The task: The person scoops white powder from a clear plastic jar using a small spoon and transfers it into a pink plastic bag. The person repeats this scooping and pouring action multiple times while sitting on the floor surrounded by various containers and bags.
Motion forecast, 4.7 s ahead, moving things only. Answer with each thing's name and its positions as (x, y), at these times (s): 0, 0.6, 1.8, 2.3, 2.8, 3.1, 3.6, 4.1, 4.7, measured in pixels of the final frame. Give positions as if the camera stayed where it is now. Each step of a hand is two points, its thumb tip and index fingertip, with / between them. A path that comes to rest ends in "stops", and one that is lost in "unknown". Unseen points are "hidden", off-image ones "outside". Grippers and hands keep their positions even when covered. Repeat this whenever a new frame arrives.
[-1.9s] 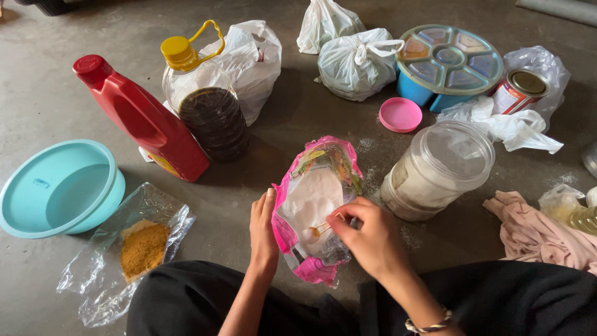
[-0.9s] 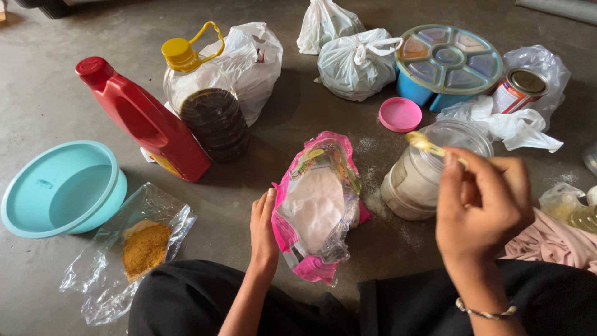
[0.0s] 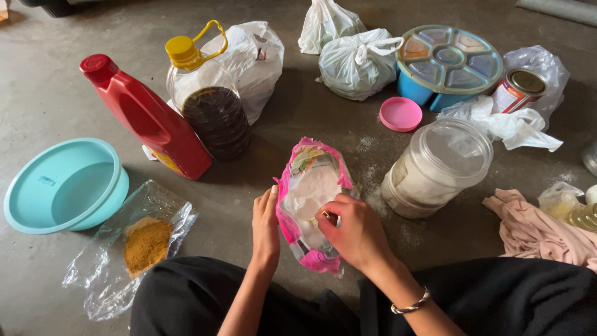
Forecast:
small yellow plastic spoon: (326, 215) (389, 158) (476, 150) (481, 149) (473, 156) (491, 146) (363, 200) (335, 201) (329, 199)
pink plastic bag of white powder: (312, 202) (318, 205) (326, 207) (326, 207) (326, 207) (326, 207) (326, 207) (314, 211) (304, 197)
clear plastic jar: (435, 170) (435, 170) (437, 165) (434, 167) (415, 173) (415, 189) stops
left hand: (271, 188)/(278, 188) (270, 190)/(278, 188) (479, 185)/(437, 116) (486, 194)/(446, 119) (479, 192)/(441, 121) (453, 182)/(432, 108) (322, 225)/(319, 210) (270, 236)/(287, 195) (257, 190)/(277, 159)
right hand: (321, 218)/(322, 217) (421, 165)/(410, 166) (500, 150)/(495, 142) (507, 153)/(505, 145) (496, 157)/(494, 152) (514, 151)/(518, 146) (373, 202)/(376, 193) (344, 195)/(343, 196) (343, 190)/(348, 197)

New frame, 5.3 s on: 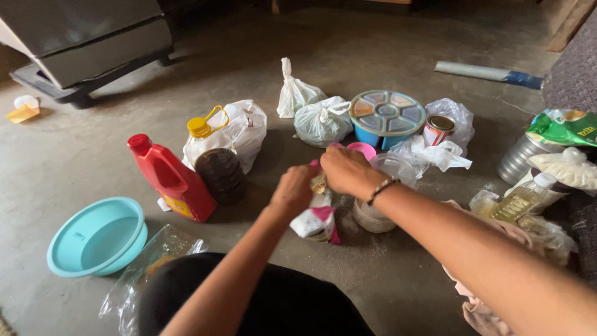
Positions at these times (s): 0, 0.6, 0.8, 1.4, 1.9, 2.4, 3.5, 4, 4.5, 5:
small yellow plastic spoon: hidden hidden hidden (310, 185) (324, 204) (307, 185) (325, 171) (396, 137) (378, 150) (296, 172)
pink plastic bag of white powder: (317, 207) (328, 219) (331, 213) (311, 204) (302, 204) (309, 190) (300, 170) (295, 161) stops
left hand: (301, 183)/(313, 171) (323, 188)/(321, 176) (309, 194)/(319, 178) (284, 181)/(298, 164) (277, 177)/(298, 167) (287, 176)/(302, 156) (277, 175)/(291, 144) (277, 178)/(285, 146) (273, 177)/(281, 143) (275, 176)/(283, 141)
right hand: (335, 170)/(333, 168) (336, 189)/(336, 186) (338, 179)/(338, 175) (321, 178)/(319, 175) (338, 198)/(333, 196) (316, 179)/(317, 183) (336, 166)/(333, 170) (406, 134)/(408, 130) (391, 144)/(392, 142) (305, 172)/(305, 172)

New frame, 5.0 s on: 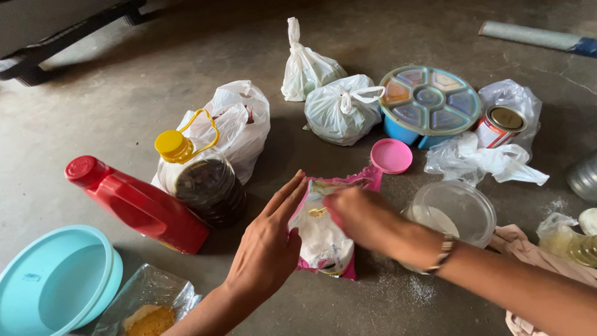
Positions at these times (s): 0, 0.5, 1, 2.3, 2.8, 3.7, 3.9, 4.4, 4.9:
small yellow plastic spoon: (318, 212) (326, 235) (463, 176) (307, 244) (363, 221) (453, 190) (378, 200) (346, 217) (323, 228)
left hand: (289, 237)/(304, 178) (293, 233)/(303, 178) (258, 216)/(254, 179) (275, 233)/(286, 183) (290, 218)/(283, 182) (267, 215)/(262, 182) (278, 212)/(268, 180) (276, 233)/(280, 183) (278, 235)/(280, 184)
right hand: (332, 214)/(330, 211) (342, 224)/(338, 226) (508, 174)/(487, 172) (318, 234)/(314, 238) (391, 214)/(374, 216) (476, 203)/(469, 183) (408, 207)/(399, 193) (319, 232)/(323, 236) (339, 219)/(332, 221)

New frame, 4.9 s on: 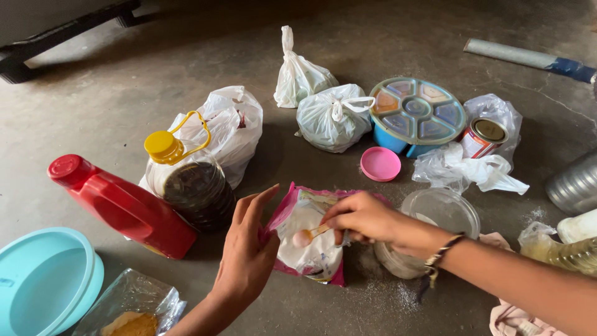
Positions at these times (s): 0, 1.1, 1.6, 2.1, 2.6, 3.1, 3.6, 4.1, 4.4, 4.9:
small yellow plastic spoon: (315, 232) (433, 201) (309, 234) (313, 241) (443, 193) (433, 200) (354, 229) (298, 249) (309, 243) (441, 199)
left hand: (271, 238)/(275, 188) (269, 240)/(273, 191) (271, 242)/(290, 190) (265, 244)/(287, 194) (263, 246)/(285, 194) (265, 246)/(286, 193) (267, 242)/(282, 189) (263, 245)/(280, 192) (265, 252)/(279, 192) (271, 254)/(283, 190)
right hand: (331, 224)/(324, 226) (454, 206)/(450, 192) (315, 227)/(320, 230) (330, 231)/(325, 234) (469, 196)/(459, 187) (450, 208)/(448, 195) (317, 230)/(316, 226) (311, 242)/(306, 247) (331, 234)/(320, 239) (481, 202)/(465, 198)

